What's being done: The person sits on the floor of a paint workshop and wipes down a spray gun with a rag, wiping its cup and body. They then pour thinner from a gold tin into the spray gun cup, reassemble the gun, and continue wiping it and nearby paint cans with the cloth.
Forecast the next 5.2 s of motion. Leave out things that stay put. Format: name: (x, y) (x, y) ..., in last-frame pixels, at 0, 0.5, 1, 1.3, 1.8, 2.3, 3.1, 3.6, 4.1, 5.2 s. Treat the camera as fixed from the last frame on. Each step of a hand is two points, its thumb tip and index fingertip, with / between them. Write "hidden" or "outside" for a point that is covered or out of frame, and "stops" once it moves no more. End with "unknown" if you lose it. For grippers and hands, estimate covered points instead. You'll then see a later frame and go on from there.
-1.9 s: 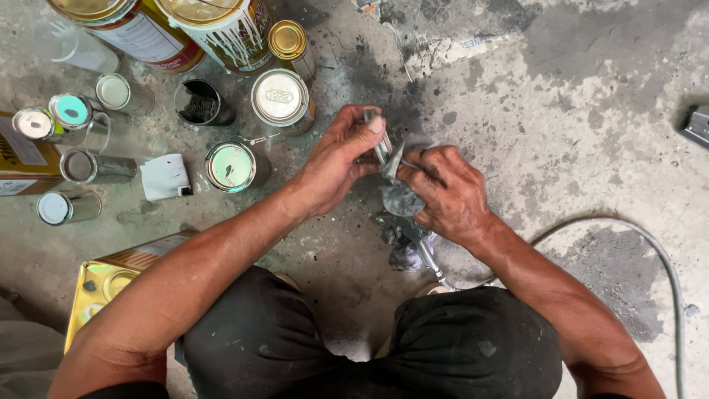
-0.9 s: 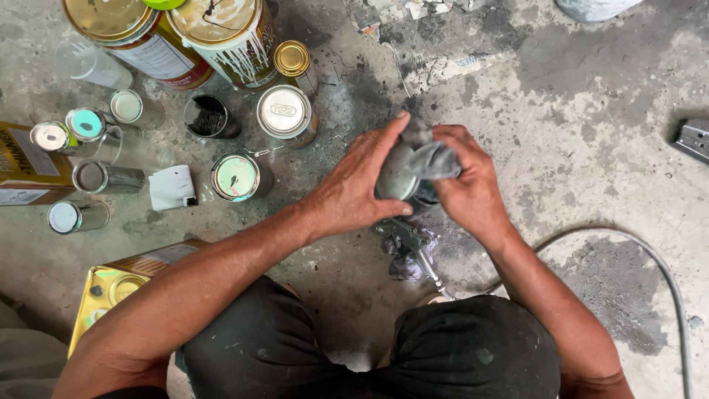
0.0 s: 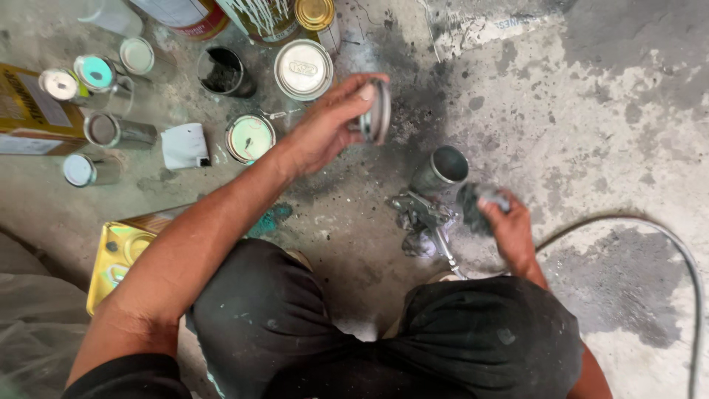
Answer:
round metal spray cup lid: (378, 111) (393, 124) (408, 169) (422, 182) (423, 161) (448, 157) (451, 162) (478, 159) (474, 160) (474, 167)
grey wiping rag: (481, 206) (414, 218) (411, 243) (412, 242) (432, 223) (422, 223) (415, 231) (435, 222) stops
metal spray gun with cup: (430, 204) (452, 199) (441, 206) (432, 205) (438, 196) (421, 206) (385, 221) (410, 207) (407, 208) (409, 215)
left hand: (373, 97)/(387, 76) (397, 149)/(406, 104) (414, 196)/(430, 148) (421, 214)/(440, 170) (420, 187)/(445, 149) (440, 186)/(469, 145) (438, 189)/(474, 156) (459, 184)/(497, 161) (456, 185)/(492, 160) (456, 191)/(501, 166)
right hand: (479, 205)/(484, 193) (414, 238)/(428, 213) (417, 253)/(414, 228) (421, 250)/(418, 225) (427, 232)/(443, 214) (424, 234)/(438, 189) (418, 244)/(409, 216) (432, 234)/(435, 204) (428, 236)/(432, 212) (433, 233)/(439, 210)

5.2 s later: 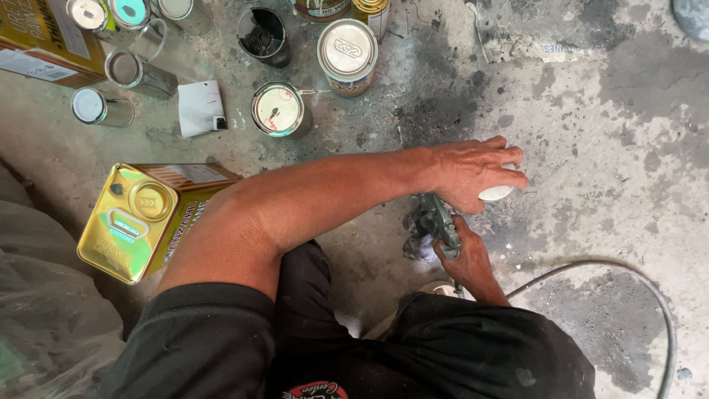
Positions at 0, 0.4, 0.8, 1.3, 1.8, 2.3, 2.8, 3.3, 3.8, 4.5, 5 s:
round metal spray cup lid: (495, 184) (492, 187) (494, 177) (524, 157) (571, 251) (556, 256) (529, 225) (503, 196) (491, 192) (499, 169) (513, 169)
grey wiping rag: (439, 231) (439, 231) (440, 232) (457, 224) hidden hidden hidden (447, 240) (489, 192) (523, 197) (464, 232)
metal spray gun with cup: (444, 216) (444, 217) (443, 214) (462, 210) (494, 217) (485, 228) (470, 218) (456, 221) (457, 221) (475, 206) (465, 204)
left hand: (472, 205)/(522, 188) (468, 207)/(516, 191) (472, 202)/(518, 182) (500, 192)/(561, 167) (489, 166)/(482, 165) (461, 196)/(471, 204) (459, 186)/(472, 181) (471, 222)/(508, 166) (467, 220)/(501, 166) (472, 200)/(504, 140) (486, 198)/(513, 142)
right hand: (437, 241)/(448, 220) (437, 241)/(448, 225) (438, 244)/(447, 226) (451, 233)/(460, 214) (464, 244)/(475, 217) (470, 261)/(473, 238) (460, 260)/(465, 229) (444, 248)/(446, 223) (503, 210)/(511, 182) (526, 193)/(517, 174) (450, 245)/(461, 207)

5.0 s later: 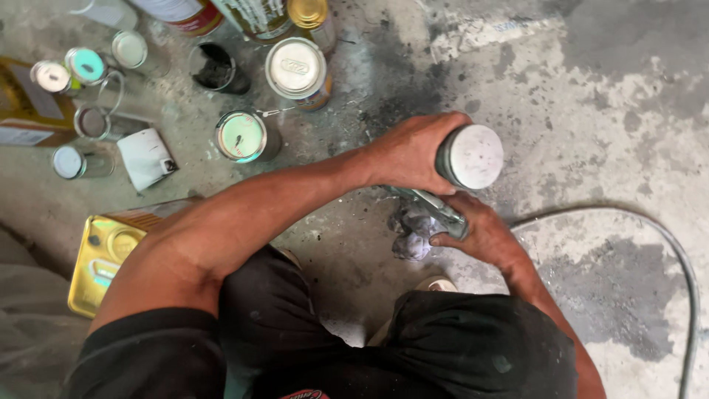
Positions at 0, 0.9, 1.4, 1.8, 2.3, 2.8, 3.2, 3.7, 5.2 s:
round metal spray cup lid: (475, 156) (479, 163) (415, 176) (380, 179) (375, 167) (307, 203) (307, 200) (320, 207) (402, 174)
grey wiping rag: (449, 224) (447, 229) (416, 236) (411, 234) (407, 243) (416, 249) (450, 244) (445, 250) (437, 256)
metal spray gun with cup: (441, 197) (437, 198) (394, 214) (387, 214) (390, 215) (393, 222) (422, 201) (421, 207) (386, 229)
left hand: (455, 189)/(470, 129) (411, 181)/(444, 105) (313, 169)/(310, 121) (359, 208)/(396, 156) (366, 198)/(392, 137) (299, 182)/(321, 187) (297, 178)/(321, 190) (306, 186)/(329, 197) (358, 152)/(363, 136)
right hand: (437, 240)/(442, 199) (435, 235)/(441, 217) (424, 243)/(417, 220) (423, 244)/(412, 220) (416, 253)/(406, 225) (417, 267)/(419, 259) (451, 230)/(450, 218) (447, 248)/(446, 234) (438, 264)/(441, 249)

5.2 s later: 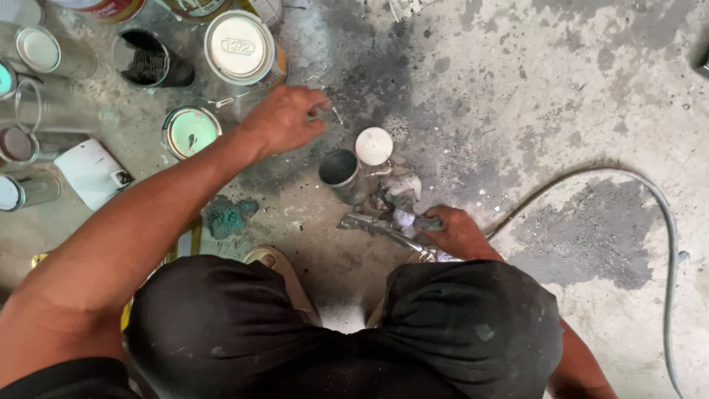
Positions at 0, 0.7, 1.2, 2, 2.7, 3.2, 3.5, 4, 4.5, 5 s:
round metal spray cup lid: (373, 146) (417, 131) (467, 114) (453, 130) (453, 150) (452, 133) (450, 128) (453, 134) (460, 159) (454, 129)
grey wiping rag: (421, 224) (463, 206) (485, 165) (470, 160) (466, 164) (470, 155) (465, 156) (480, 143) (474, 145) (473, 152)
left hand: (323, 130)/(325, 111) (368, 160)/(373, 137) (433, 160)/(461, 91) (439, 165)/(453, 97) (437, 181)/(454, 113) (443, 178)/(452, 103) (436, 177)/(453, 100) (451, 177)/(444, 97) (437, 188)/(464, 91) (447, 174)/(451, 87)
right hand: (423, 231)/(424, 216) (485, 201)/(477, 185) (472, 179)/(479, 157) (459, 136)/(471, 140) (458, 128)/(464, 130) (456, 148)/(467, 140) (454, 130)/(465, 129) (464, 132)/(475, 131) (458, 127)/(465, 120) (453, 147)/(466, 143)

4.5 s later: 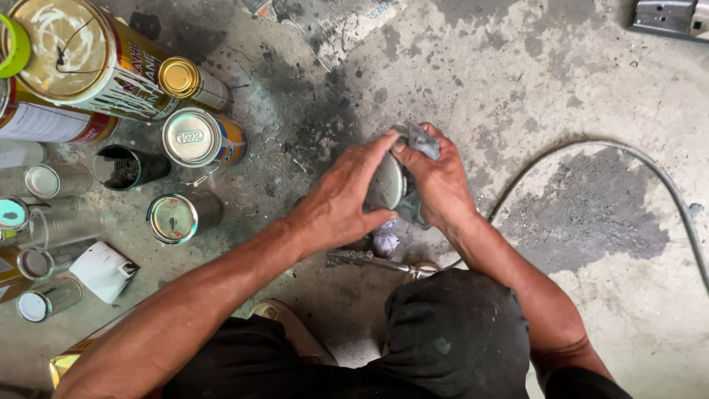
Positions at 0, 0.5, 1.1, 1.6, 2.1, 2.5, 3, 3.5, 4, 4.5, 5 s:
round metal spray cup lid: (387, 182) (372, 157) (371, 161) (371, 149) (362, 147) (358, 137) (358, 137) (293, 204) (316, 207) (315, 212) (312, 204)
grey wiping rag: (417, 161) (413, 168) (407, 162) (415, 153) (387, 164) (382, 175) (396, 179) (381, 212) (380, 249) (383, 253) (378, 248)
metal spray gun with cup: (350, 255) (350, 255) (350, 255) (350, 255) (350, 255) (350, 255) (350, 255) (350, 255) (344, 245) (345, 246) (338, 240)
left hand: (389, 210)/(381, 120) (390, 195)/(371, 119) (382, 200)/(364, 112) (373, 191)/(371, 117) (366, 184)/(366, 115) (351, 151)/(357, 110) (363, 160)/(353, 111) (304, 225)/(296, 184) (326, 220)/(321, 185) (324, 236)/(325, 192) (323, 228)/(322, 184)
right hand: (396, 149)/(401, 140) (394, 169)/(404, 162) (389, 157)/(397, 155) (418, 130)/(419, 116) (381, 173)/(376, 158) (382, 187)/(386, 169) (391, 184)/(397, 171) (378, 219)/(378, 201) (382, 273)/(368, 233) (379, 269)/(372, 243) (372, 261)/(369, 241)

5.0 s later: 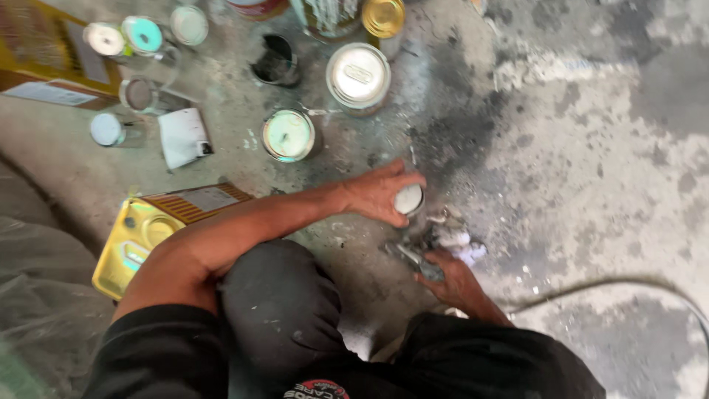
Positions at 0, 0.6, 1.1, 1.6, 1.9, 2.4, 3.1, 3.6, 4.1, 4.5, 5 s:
round metal spray cup lid: (408, 198) (491, 211) (439, 152) (357, 229) (347, 226) stops
grey wiping rag: (429, 268) (461, 256) (447, 265) (438, 271) (446, 272) (435, 266) (426, 254) (490, 249) (518, 262) (532, 269) (532, 267)
metal spray gun with cup: (410, 244) (462, 243) (447, 234) (440, 240) (441, 238) (443, 237) (450, 227) (502, 212) (530, 222) (550, 226) (543, 229)
gold rectangular thinner tin with open spout: (150, 235) (150, 235) (150, 235) (150, 235) (150, 235) (150, 235) (150, 235) (150, 235) (182, 233) (184, 230) (187, 230)
left hand: (401, 224)/(423, 185) (484, 255)/(522, 190) (449, 175)/(449, 147) (370, 234)/(378, 210) (414, 224)/(414, 213) (412, 216)/(420, 221) (372, 166)/(381, 147) (183, 244)/(122, 206) (196, 270)/(125, 213) (205, 267)/(152, 219) (204, 263)/(157, 221)
right hand: (417, 277)/(423, 257) (446, 257)/(449, 234) (459, 275)/(452, 248) (455, 280)/(449, 256) (452, 274)/(448, 248) (438, 278)/(445, 248) (440, 259)/(447, 231) (504, 247)/(512, 216) (547, 261)/(529, 230) (577, 266)/(550, 227) (565, 272)/(550, 231)

